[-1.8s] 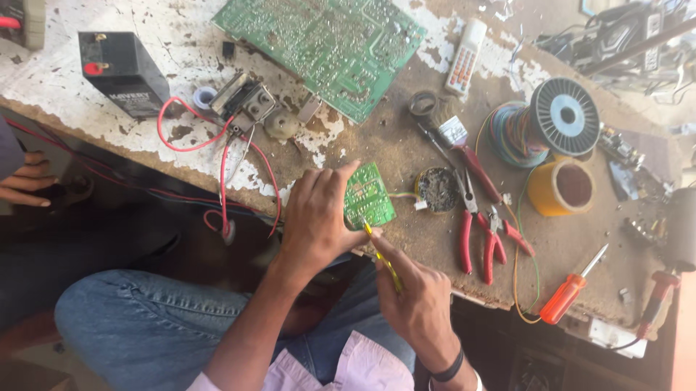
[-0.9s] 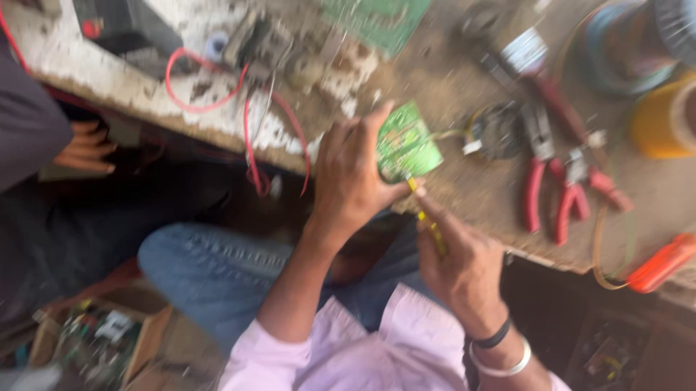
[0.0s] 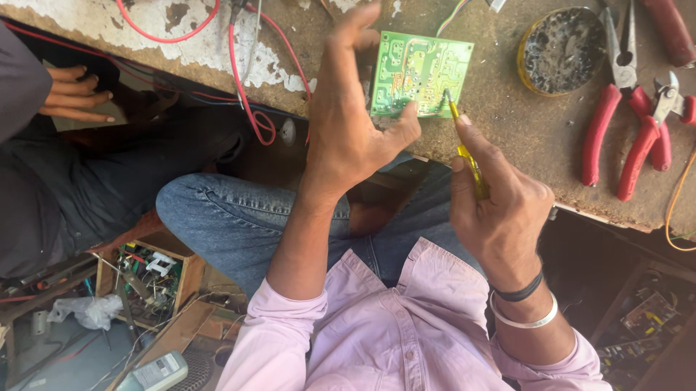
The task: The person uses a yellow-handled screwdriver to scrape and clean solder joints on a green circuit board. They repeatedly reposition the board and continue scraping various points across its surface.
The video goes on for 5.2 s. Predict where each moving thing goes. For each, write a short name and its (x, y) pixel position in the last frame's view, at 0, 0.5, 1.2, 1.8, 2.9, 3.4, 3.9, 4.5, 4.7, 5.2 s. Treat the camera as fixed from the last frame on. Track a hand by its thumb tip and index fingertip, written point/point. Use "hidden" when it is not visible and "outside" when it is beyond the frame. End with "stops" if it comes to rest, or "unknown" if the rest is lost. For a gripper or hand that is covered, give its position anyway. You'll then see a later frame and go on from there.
small green circuit board: (421, 76) (413, 82) (424, 100) (419, 96) (419, 98) (417, 95) (419, 97) (419, 99) (418, 92) (411, 75)
yellow-handled screwdriver: (465, 148) (462, 144) (446, 156) (451, 150) (473, 125) (471, 120) (468, 123) (466, 120) (469, 118) (443, 131)
left hand: (414, 107)/(374, 24) (414, 104)/(387, 64) (408, 101)/(399, 59) (404, 104)/(397, 68) (415, 127)/(396, 64) (421, 135)/(400, 61) (423, 139)/(402, 62) (421, 139)/(401, 64) (426, 128)/(397, 66) (423, 113)/(391, 50)
right hand: (460, 158)/(464, 120) (458, 156)/(462, 117) (444, 166)/(443, 131) (448, 163)/(444, 130) (468, 135)/(472, 112) (471, 136)/(469, 113) (464, 136)/(469, 113) (461, 137)/(463, 110) (471, 128)/(473, 109) (443, 138)/(445, 121)

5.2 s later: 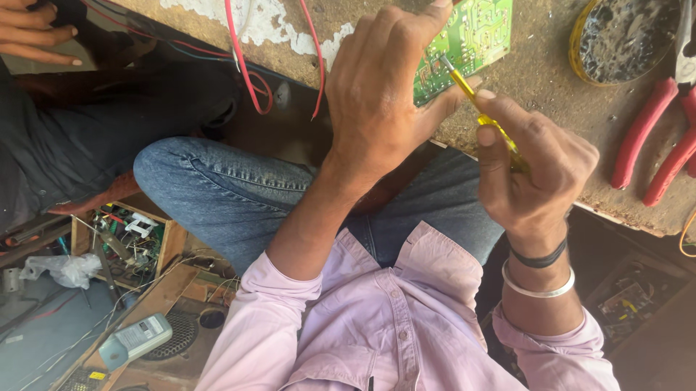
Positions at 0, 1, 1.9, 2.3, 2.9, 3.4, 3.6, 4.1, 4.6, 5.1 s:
small green circuit board: (461, 43) (450, 45) (452, 54) (449, 57) (454, 54) (452, 55) (452, 58) (452, 54) (457, 50) (460, 57)
yellow-handled screwdriver: (484, 114) (490, 105) (494, 108) (489, 118) (490, 110) (483, 117) (502, 100) (504, 74) (505, 71) (517, 67)
left hand: (463, 91)/(447, 9) (463, 81)/(434, 17) (461, 84)/(428, 25) (464, 84)/(422, 26) (461, 85)/(423, 24) (465, 84)/(422, 24) (465, 83)/(418, 25) (457, 91)/(428, 27) (433, 70)/(435, 30) (439, 78)/(442, 37)
right hand: (483, 123)/(489, 103) (492, 113)/(498, 94) (497, 116)/(498, 91) (497, 121)/(492, 107) (498, 124)/(494, 97) (497, 122)/(494, 97) (502, 111)/(504, 88) (542, 98)/(507, 71) (540, 102)/(506, 71) (543, 104)/(519, 76)

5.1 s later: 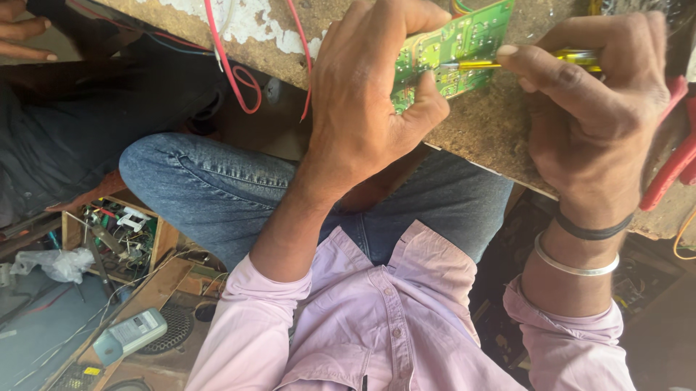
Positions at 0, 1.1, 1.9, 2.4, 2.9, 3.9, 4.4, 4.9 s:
small green circuit board: (451, 54) (453, 59) (448, 65) (449, 60) (443, 62) (442, 64) stops
yellow-handled screwdriver: (517, 62) (518, 65) (502, 82) (501, 87) (517, 74) (517, 59) stops
left hand: (429, 77)/(431, 32) (430, 83)/(430, 36) (415, 84)/(423, 36) (430, 82)/(428, 35) (429, 82)/(423, 40) (427, 81)/(419, 40) (427, 80)/(412, 37) (430, 82)/(410, 41)
right hand: (544, 102)/(518, 72) (539, 95)/(510, 70) (511, 109)/(496, 81) (519, 94)/(505, 75) (528, 93)/(523, 70) (549, 105)/(518, 73) (537, 90)/(510, 68) (540, 92)/(513, 68)

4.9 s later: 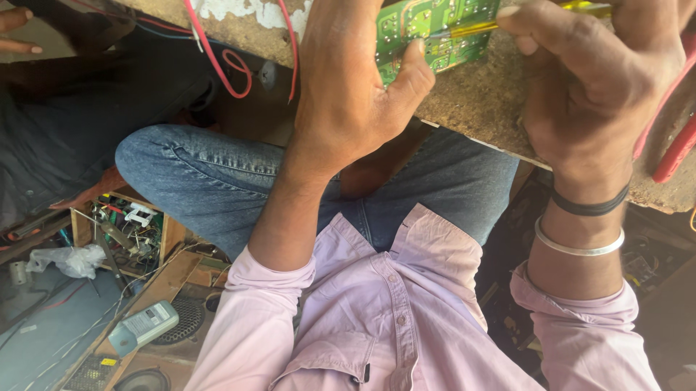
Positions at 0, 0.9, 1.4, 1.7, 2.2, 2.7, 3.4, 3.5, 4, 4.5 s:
yellow-handled screwdriver: (513, 21) (523, 51) hidden hidden hidden (496, 27) (481, 15) (472, 15) (459, 17) (475, 18)
left hand: (423, 47)/outside (423, 53)/outside (426, 48)/outside (418, 52)/outside (423, 52)/(406, 11) (426, 51)/(406, 14) (428, 45)/(407, 4) (432, 44)/(410, 9) (423, 45)/(399, 16) (423, 51)/(400, 17)
right hand: (545, 54)/(514, 26) (534, 105)/(497, 76) unknown

